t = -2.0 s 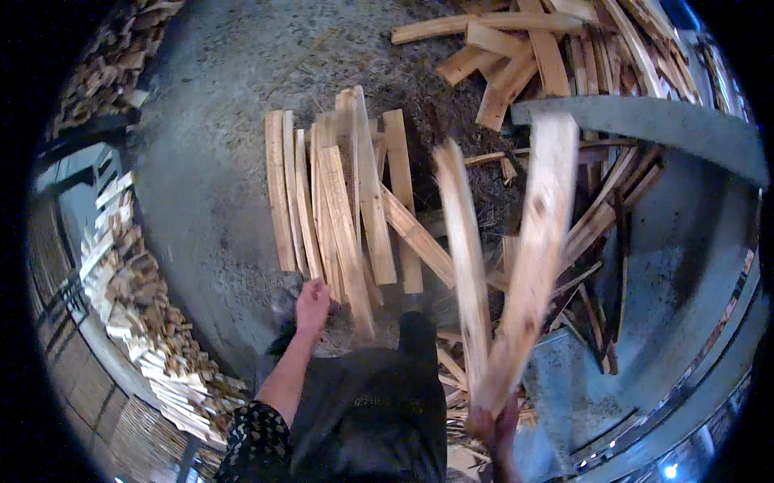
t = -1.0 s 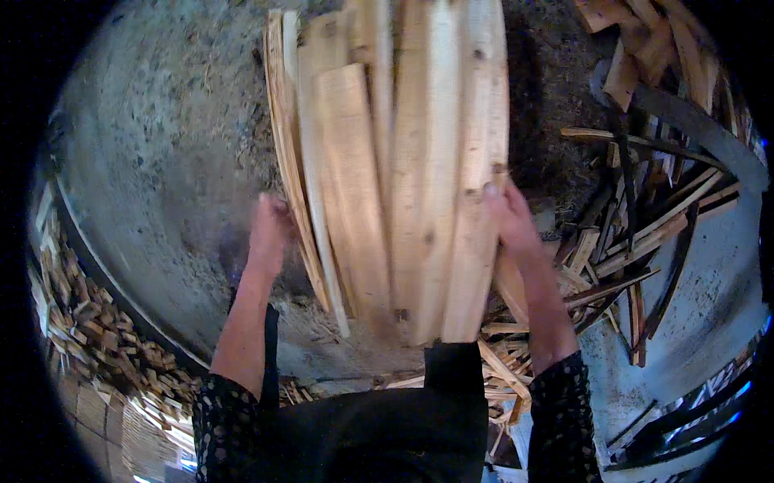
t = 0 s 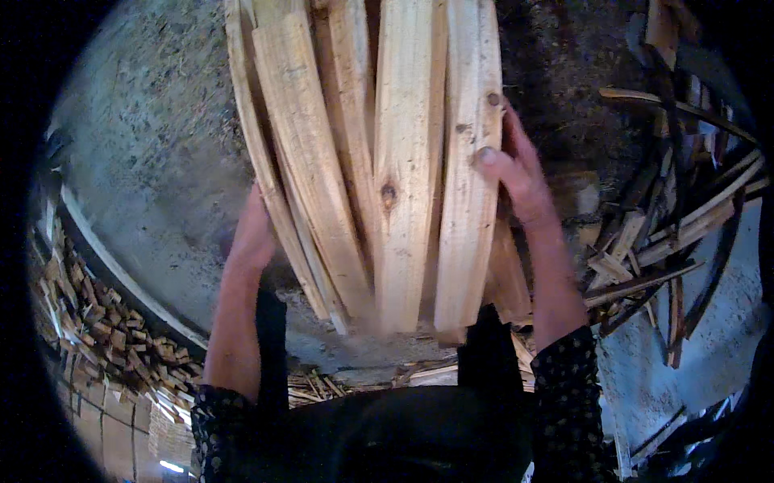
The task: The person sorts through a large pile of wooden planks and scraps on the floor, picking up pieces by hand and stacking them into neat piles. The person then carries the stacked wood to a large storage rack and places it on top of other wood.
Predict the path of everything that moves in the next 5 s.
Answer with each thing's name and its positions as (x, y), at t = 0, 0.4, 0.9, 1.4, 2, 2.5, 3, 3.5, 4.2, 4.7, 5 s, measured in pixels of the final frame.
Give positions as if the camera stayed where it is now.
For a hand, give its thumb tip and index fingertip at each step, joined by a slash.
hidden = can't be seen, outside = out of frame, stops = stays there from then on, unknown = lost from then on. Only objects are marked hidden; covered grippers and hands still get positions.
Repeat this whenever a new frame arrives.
bundle of pale wooden planks: (375, 157) (369, 167) (384, 179) (383, 162) (390, 155) (369, 148) (365, 270) hidden hidden hidden hidden
pair of pale knotty planks: (438, 151) (414, 158) (429, 163) (439, 153) (466, 143) (408, 146) (481, 283) hidden hidden hidden hidden
left hand: (264, 174)/(285, 167) (244, 171)/(275, 162) (289, 224)/(278, 199) (315, 230)/(291, 199) (344, 254)/(303, 183) (294, 234)/(304, 196) (297, 455)/(281, 334) unknown
right hand: (483, 154)/(494, 98) (489, 146)/(479, 89) (481, 163)/(473, 95) (461, 201)/(483, 128) (494, 154)/(483, 128) (438, 213)/(416, 153) (516, 472)/(497, 324) unknown

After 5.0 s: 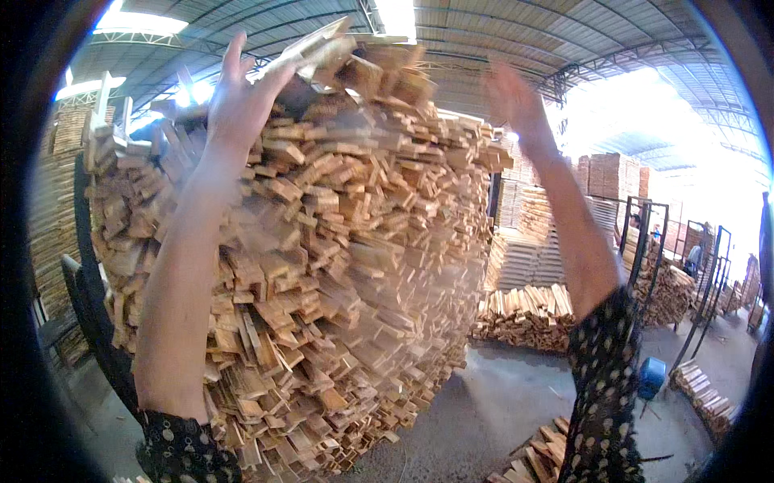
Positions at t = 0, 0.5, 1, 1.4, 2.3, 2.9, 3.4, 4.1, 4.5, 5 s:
bundle of pale wooden planks: (357, 66) (325, 95) (379, 113) (375, 90) (379, 91) (386, 113) hidden hidden hidden hidden
left hand: (292, 64)/(247, 49) (352, 199)/(353, 166) (337, 132)/(351, 98) (348, 87)/(359, 59) (342, 106)/(344, 80) (389, 250)/(396, 227) outside/(464, 482) outside unknown
right hand: (488, 83)/(496, 60) (451, 347)/(445, 344) (425, 183)/(441, 153) (399, 100)/(411, 84) (414, 354)/(410, 340) (441, 467)/(441, 462) outside unknown

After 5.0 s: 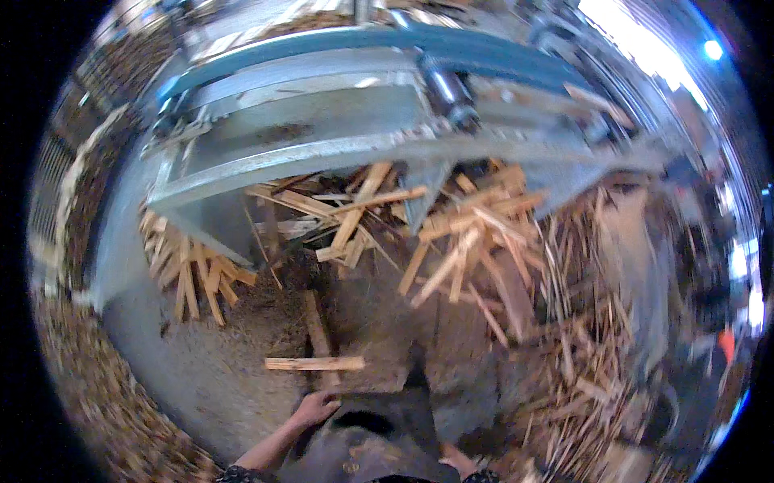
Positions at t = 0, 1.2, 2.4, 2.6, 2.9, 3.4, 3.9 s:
long thin bark-edged strip: hidden (357, 206) (353, 322) (339, 333) (318, 371) (315, 360) (304, 365)
thick pale plank: hidden (361, 205) (326, 263) (308, 304) (306, 348) (300, 353) (300, 353)
tan wooden plank: hidden hidden (321, 228) (321, 228) (321, 228) (360, 178) (298, 326)
left hand: (338, 404)/(337, 396) (378, 358)/(379, 356) (377, 309)/(375, 310) (363, 319)/(361, 320) (337, 354)/(338, 356) (336, 348)/(336, 348) (330, 348)/(329, 349)
right hand: (441, 440)/(440, 437) (394, 207)/(386, 193) (350, 261)/(343, 255) (320, 302)/(320, 295) (316, 346)/(305, 340) (389, 173)/(378, 161) (338, 335)/(328, 321)

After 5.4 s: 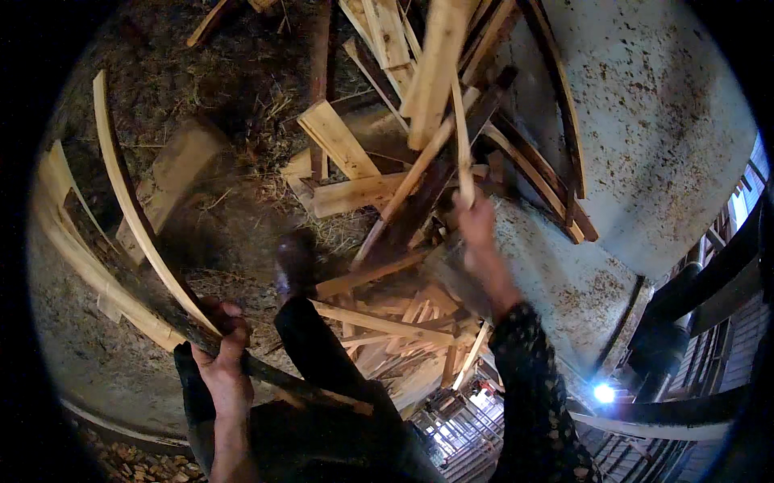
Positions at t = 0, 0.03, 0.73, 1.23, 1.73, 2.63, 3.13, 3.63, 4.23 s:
bunch of dark bark scraps: (423, 181) (423, 181) (416, 182) (408, 270) (385, 362) hidden hidden hidden hidden
long pale plank: hidden hidden hidden hidden (469, 190) (399, 231) (94, 298) (61, 258) (61, 258)
flat tan plank: (363, 193) (363, 193) (363, 193) (363, 193) (363, 193) (363, 193) (373, 183) (228, 302) (93, 266)
broad yellowish plank: (341, 145) (341, 145) (341, 145) (341, 145) (341, 145) (341, 145) (341, 145) (341, 145) (252, 188)
left hand: (239, 333)/(220, 307) (244, 334)/(226, 307) (387, 221)/(377, 186) (408, 283)/(394, 240) (410, 428)/(392, 406) (321, 344)/(289, 303) (132, 341)/(126, 329) (265, 410)/(252, 374) (125, 334)/(118, 327)
right hand: (455, 203)/(456, 196) (447, 218)/(449, 210) (405, 209)/(398, 202) (412, 252)/(403, 238) (393, 413)/(390, 381) (373, 271)/(373, 249) (359, 192)/(338, 187) (289, 427)/(275, 409) (290, 254)/(299, 219)

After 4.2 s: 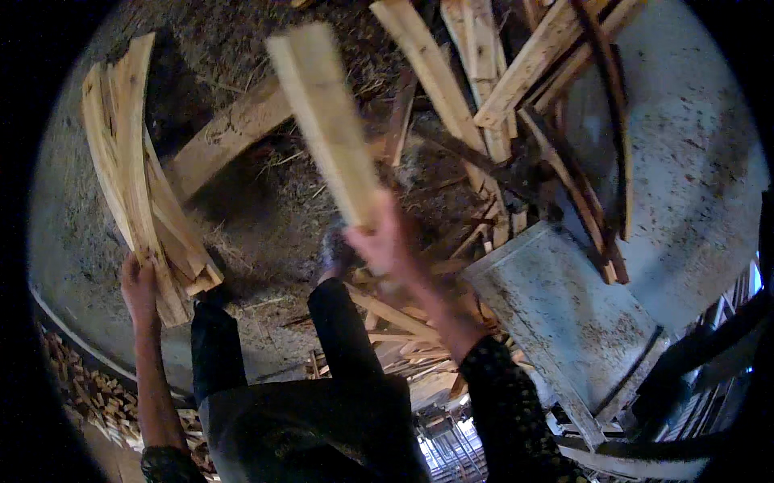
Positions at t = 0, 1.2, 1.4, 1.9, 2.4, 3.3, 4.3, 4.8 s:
broad yellowish plank: (339, 151) (143, 147) (171, 127) (179, 126) stops
short dark bark strip: (478, 163) (430, 174) (357, 162) (163, 227) (421, 420) hidden hidden hidden
long wide pale plank: (441, 91) (441, 91) (441, 91) (441, 91) (441, 91) (439, 96) (268, 206) (276, 217)
slender pale wood strip: hidden hidden hidden hidden hidden hidden (356, 80) (355, 115)
long dark bark strip: (617, 115) (617, 115) (617, 115) (617, 115) (617, 115) (617, 115) (617, 115) (593, 148)
left hand: (147, 260)/(141, 252) (268, 220)/(264, 196) (248, 241)/(245, 232) (241, 290)/(233, 263) (313, 355)/(311, 335) (310, 311)/(306, 289) (318, 281)/(309, 266) (325, 281)/(324, 273)
right hand: (350, 228)/(368, 197) (458, 194)/(463, 174) (396, 209)/(397, 191) (229, 249)/(234, 184) (422, 403)/(431, 384) (432, 118)/(453, 92) (559, 210)/(584, 197) (570, 224)/(575, 211)

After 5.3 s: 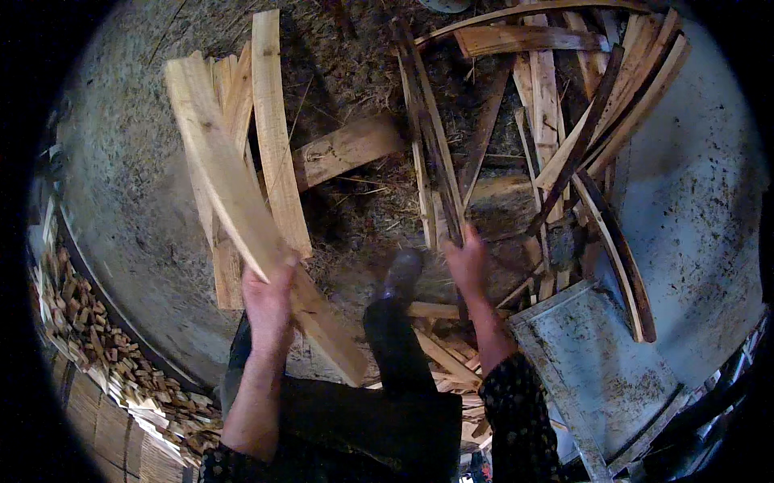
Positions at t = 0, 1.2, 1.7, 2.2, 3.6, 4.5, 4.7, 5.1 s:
long wide pale plank: (248, 223) (222, 190) (220, 197) (225, 182) (224, 175) (218, 145) stops
long dark bark strip: (435, 145) (461, 208) (461, 208) hidden hidden hidden hidden hidden
pair of brown wood strips: (619, 254) (619, 254) (594, 272) (469, 186) (436, 164) stops
pale plank with dark knots: (580, 133) (580, 133) (580, 133) (580, 133) (486, 177) (222, 190) stops
flat dark bark slat: (580, 139) (580, 139) (580, 139) (580, 139) (426, 253) (404, 255) stops
straight narrow wooden stick: hidden hidden hidden hidden (492, 105) (485, 131) (483, 149) (483, 149)
whitish wooden plank: (544, 109) (544, 109) (544, 109) (544, 109) (544, 109) (544, 109) (544, 109) (519, 101)
left hand: (290, 260)/(285, 249) (227, 201)/(197, 175) (221, 200)/(190, 174) (233, 204)/(199, 173) (241, 210)/(200, 181) (240, 201)/(209, 179) (232, 206)/(212, 184) (230, 206)/(207, 182)
right hand: (444, 244)/(458, 224) (585, 283)/(611, 261) (584, 309)/(591, 301) (456, 278)/(465, 259) (479, 206)/(489, 195) (472, 202)/(490, 186) (521, 164)/(545, 151) (506, 160)/(512, 153)

